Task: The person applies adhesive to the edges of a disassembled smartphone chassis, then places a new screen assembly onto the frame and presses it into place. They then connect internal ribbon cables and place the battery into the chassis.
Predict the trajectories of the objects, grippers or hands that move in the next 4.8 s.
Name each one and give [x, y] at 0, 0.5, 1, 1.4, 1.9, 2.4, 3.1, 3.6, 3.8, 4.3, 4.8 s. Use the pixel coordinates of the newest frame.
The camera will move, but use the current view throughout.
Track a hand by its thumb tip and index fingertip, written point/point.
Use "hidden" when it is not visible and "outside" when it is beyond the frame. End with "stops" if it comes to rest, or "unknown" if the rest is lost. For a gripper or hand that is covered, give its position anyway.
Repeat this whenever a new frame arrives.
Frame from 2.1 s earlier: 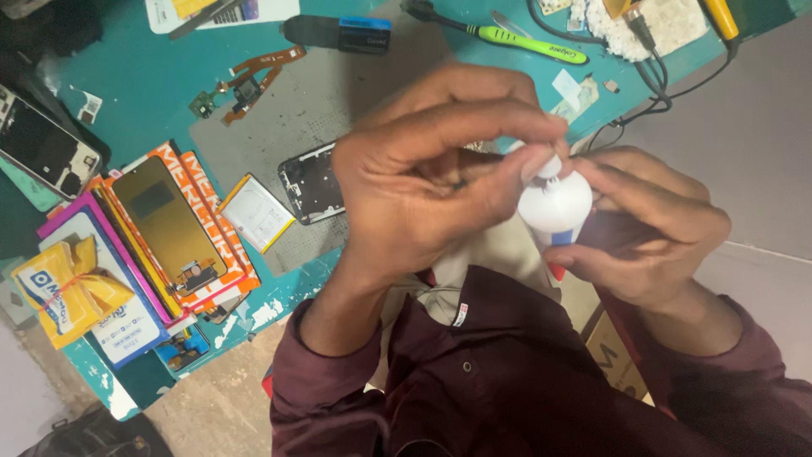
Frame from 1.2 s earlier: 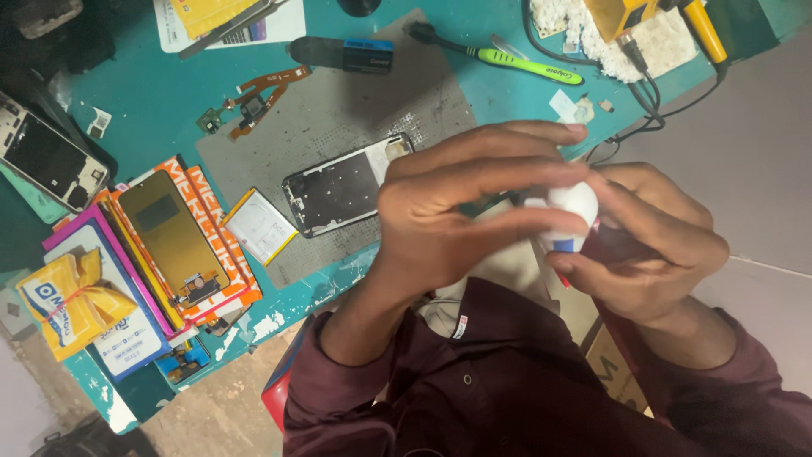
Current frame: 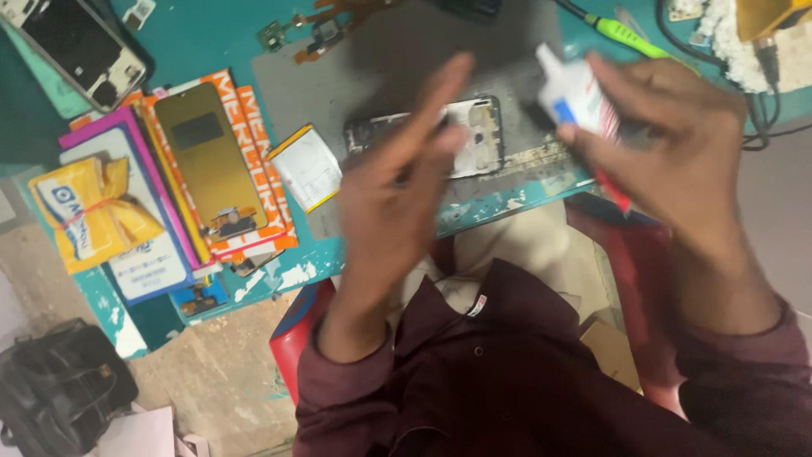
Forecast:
red and white glue tube: [586, 117] [625, 15] [426, 139] stops
black and silver phone chassis: [425, 140] [425, 140] [425, 140] [408, 149] [397, 237] [343, 321] [244, 347] [232, 352] [234, 342] [220, 342] [232, 332]
replacement screen with gold back and pink lettering: [208, 163] [208, 163] [208, 163] [208, 163] [208, 163] [208, 163] [208, 163] [220, 191] [228, 185] [265, 176] [411, 118]
left hand: [447, 155]/[440, 101] [175, 329]/[179, 296] [239, 332]/[237, 307] [272, 315]/[266, 294] [361, 336]/[310, 245] [328, 395]/[314, 282] [219, 423]/[191, 314] [205, 427]/[172, 338] [209, 415]/[169, 331] [176, 427]/[149, 316] [186, 419]/[179, 295]
right hand: [564, 135]/[586, 76] [606, 31]/[615, 24] [429, 227]/[382, 92] [425, 198]/[359, 84] [395, 309]/[337, 202] [345, 379]/[272, 299] [217, 194]/[218, 169] [164, 180]/[193, 168] [184, 159]/[191, 164] [265, 151]/[270, 165] [426, 73]/[392, 84]

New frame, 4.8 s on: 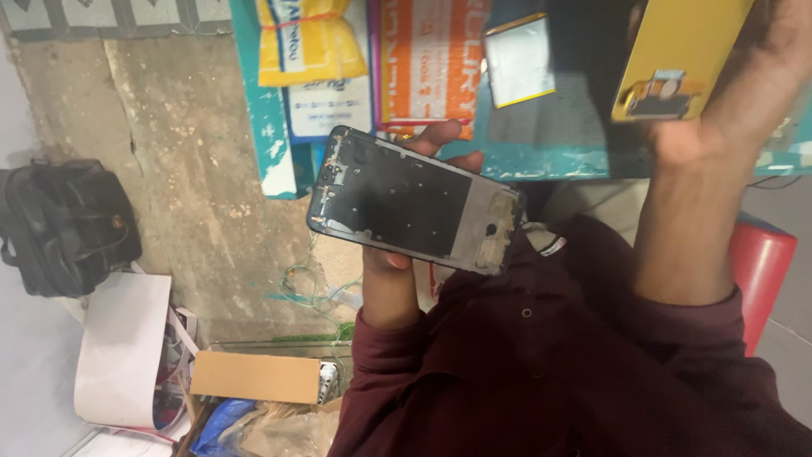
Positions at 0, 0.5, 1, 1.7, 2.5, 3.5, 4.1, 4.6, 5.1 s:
black and silver phone chassis: [415, 201] [500, 141] [599, 124] [623, 106] [619, 143] [637, 138] [636, 125] [639, 111] [637, 107]
replacement screen with gold back and pink lettering: [683, 44] [787, 38] outside [742, 106] outside outside outside outside [775, 73]
left hand: [399, 267]/[425, 133] [484, 214]/[514, 89] [586, 195]/[617, 69] [635, 200]/[641, 130] [604, 212]/[635, 82] [618, 217]/[658, 67] [619, 214]/[656, 52] [635, 197]/[641, 53] [648, 191]/[629, 46]
right hand: outside outside outside [719, 215]/[761, 77] outside outside outside outside [795, 177]/outside

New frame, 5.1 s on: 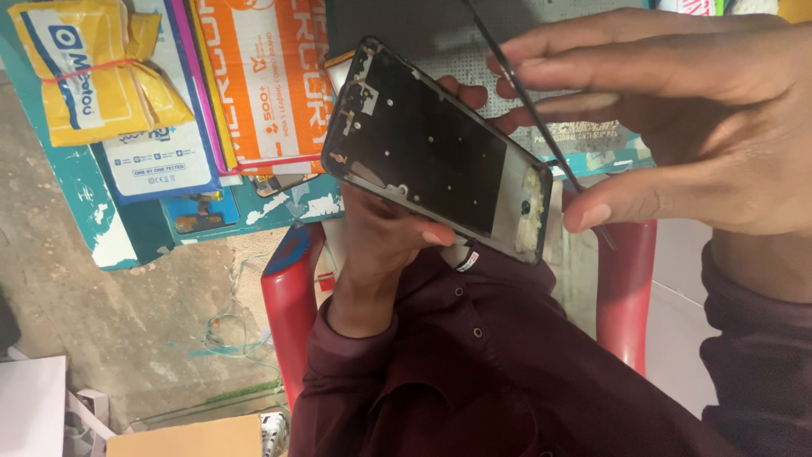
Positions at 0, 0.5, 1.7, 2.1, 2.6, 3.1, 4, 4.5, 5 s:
black and silver phone chassis: [438, 150] [439, 145] [412, 131] [406, 131] [398, 142] [379, 128] [375, 136] hidden hidden
replacement screen with gold back and pink lettering: [533, 112] [521, 113] [462, 115] [445, 110] [428, 109] [424, 105] [412, 115] [424, 129] [424, 166]
left hand: [452, 238]/[428, 84] [453, 227]/[419, 75] [461, 194]/[440, 124] [440, 189]/[436, 131] [423, 154]/[420, 123] [420, 149]/[410, 117] [381, 155]/[406, 111] [417, 188]/[415, 119] [427, 235]/[392, 101]
right hand: [574, 205]/[540, 71] [559, 201]/[529, 63] [480, 195]/[465, 58] [457, 197]/[449, 55] [433, 199]/[422, 48] [402, 188]/[403, 31] [411, 177]/[419, 58] [421, 225]/[391, 86] [437, 269]/[397, 166]

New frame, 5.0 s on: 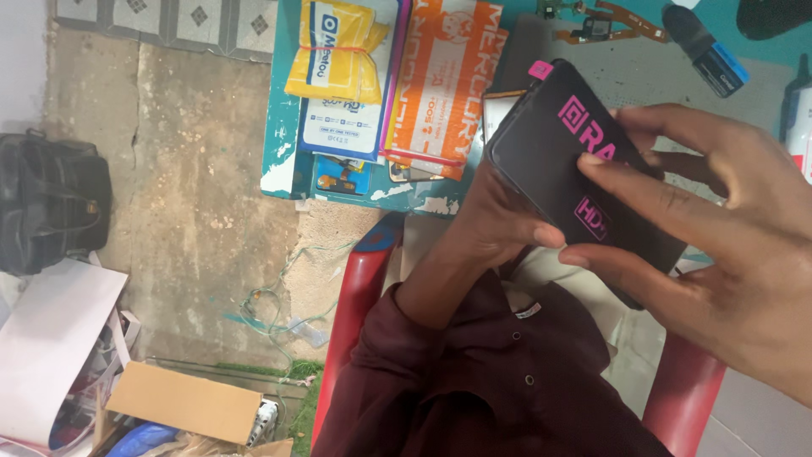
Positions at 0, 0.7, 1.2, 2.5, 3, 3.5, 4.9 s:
replacement screen with gold back and pink lettering: [587, 178] [562, 208] [575, 232] [570, 171] [597, 177] [619, 173] [611, 163]
left hand: [557, 239]/[560, 127] [514, 261]/[589, 152] [531, 283]/[613, 181] [498, 168]/[605, 117] [511, 149]/[621, 127] [538, 145]/[627, 126] [599, 210]/[605, 111]
right hand: [573, 262]/[590, 163] [606, 355]/[649, 194] [585, 344]/[651, 232] [637, 272]/[685, 266] [671, 263]/[707, 275] [668, 276]/[732, 264] [652, 295]/[718, 292]

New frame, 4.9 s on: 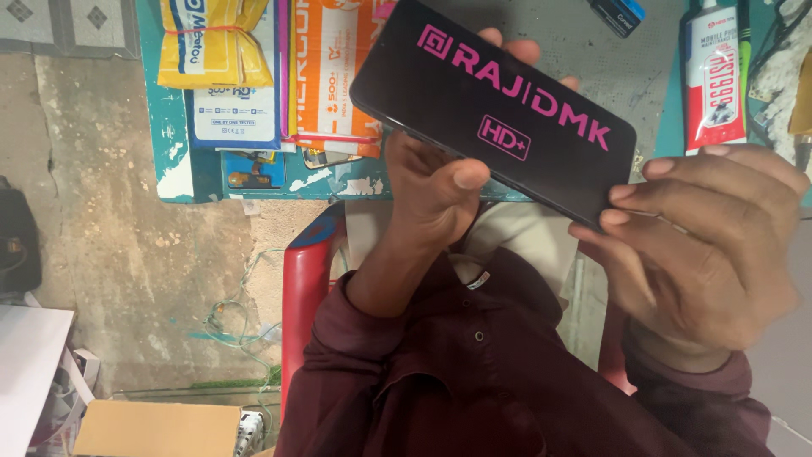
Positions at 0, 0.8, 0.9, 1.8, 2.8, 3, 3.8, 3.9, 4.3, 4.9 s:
black and silver phone chassis: hidden hidden hidden [544, 243] [529, 277] [551, 230] [517, 179] [512, 179] hidden hidden
replacement screen with gold back and pink lettering: [497, 112] [512, 127] [513, 130] [556, 243] [543, 277] [565, 230] [544, 166] [539, 163] [540, 164] [529, 162]
left hand: [491, 163]/[484, 58] [571, 177]/[460, 69] [575, 186]/[456, 71] [536, 282]/[560, 188] [515, 306]/[560, 219] [536, 260]/[557, 166] [584, 184]/[516, 131] [583, 181]/[510, 131] [579, 196]/[506, 123] [568, 197]/[501, 123]
right hand: [561, 240]/[615, 226] [501, 245]/[542, 251] [503, 242]/[546, 255] [573, 270]/[593, 206] [577, 250]/[565, 230] [620, 242]/[617, 159] [569, 259]/[604, 259] [565, 261]/[599, 258] [528, 269]/[576, 260] [521, 266]/[556, 257]

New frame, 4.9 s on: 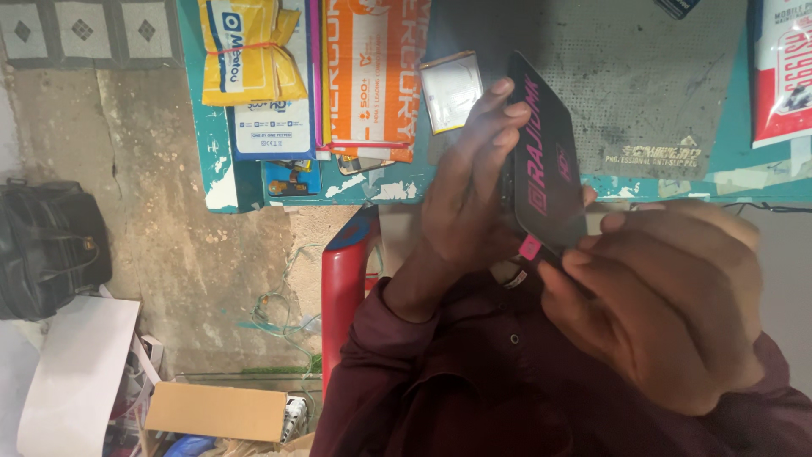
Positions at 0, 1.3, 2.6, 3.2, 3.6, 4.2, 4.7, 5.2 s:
replacement screen with gold back and pink lettering: [547, 159] [440, 202] [468, 211] [515, 163] [527, 159] [545, 144] [550, 137] [543, 130]
left hand: [593, 193]/[513, 120] [384, 236]/[495, 154] [430, 227]/[536, 175] [436, 170]/[556, 95] [447, 146]/[566, 80] [453, 136]/[554, 85] [461, 134]/[549, 82] [474, 139]/[528, 73]
right hand: [539, 266]/[574, 256] [580, 207]/[557, 196] [566, 280]/[565, 269] [607, 259]/[631, 243] [641, 223]/[653, 228] [609, 252]/[638, 245] [609, 224]/[637, 224] [605, 223]/[625, 229]

